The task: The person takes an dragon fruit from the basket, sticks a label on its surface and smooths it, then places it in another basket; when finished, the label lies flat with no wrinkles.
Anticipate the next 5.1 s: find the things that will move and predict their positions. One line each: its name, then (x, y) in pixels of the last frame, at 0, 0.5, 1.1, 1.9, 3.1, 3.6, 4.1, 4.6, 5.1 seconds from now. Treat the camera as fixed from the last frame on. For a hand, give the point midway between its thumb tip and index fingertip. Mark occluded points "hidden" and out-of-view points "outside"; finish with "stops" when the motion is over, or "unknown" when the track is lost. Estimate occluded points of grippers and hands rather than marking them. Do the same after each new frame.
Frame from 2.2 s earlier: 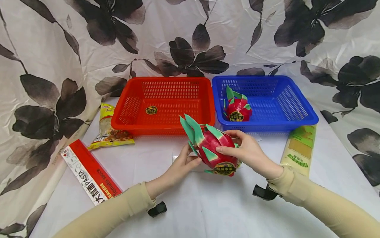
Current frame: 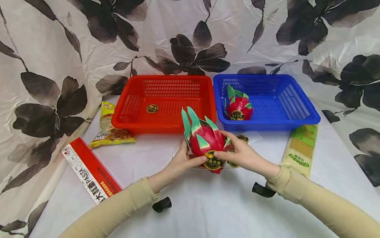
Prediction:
right hand: (211, 142) (211, 144) (210, 146) (210, 146) (211, 150) (210, 152) (211, 149) (212, 147) (211, 143)

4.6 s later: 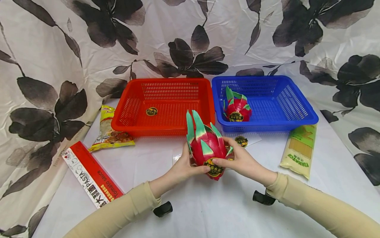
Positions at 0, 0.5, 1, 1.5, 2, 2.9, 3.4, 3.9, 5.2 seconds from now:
pink dragon fruit with green tips and a label: (208, 149) (211, 149) (213, 148) (222, 143) (234, 134) (249, 120) (256, 115) (264, 110) (274, 94)
left hand: (197, 148) (200, 149) (201, 150) (210, 154) (209, 149) (221, 139) (225, 133) (225, 128) (224, 123)
right hand: (211, 148) (210, 145) (211, 145) (217, 139) (228, 130) (244, 116) (251, 110) (258, 106) (268, 89)

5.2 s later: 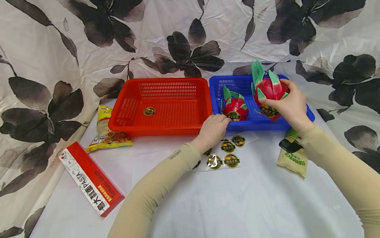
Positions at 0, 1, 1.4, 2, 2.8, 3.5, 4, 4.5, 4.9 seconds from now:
pink dragon fruit with green tips and a label: (270, 93) (269, 94) (266, 95) (264, 96) (262, 98) (262, 100) (260, 101) stops
right hand: (265, 88) (263, 89) (262, 91) (259, 93) (257, 97) (257, 98) (255, 99) stops

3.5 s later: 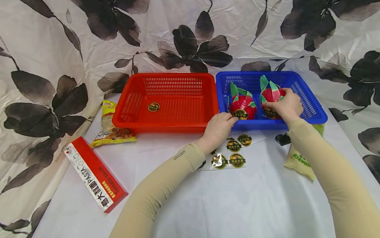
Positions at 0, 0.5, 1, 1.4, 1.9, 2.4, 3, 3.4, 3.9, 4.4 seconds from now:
pink dragon fruit with green tips and a label: (272, 98) (269, 99) (268, 99) (268, 100) (267, 101) (266, 102) stops
right hand: (266, 95) (264, 97) (263, 98) (263, 99) (261, 101) (261, 101) (262, 102) (262, 103) (261, 102) (263, 100)

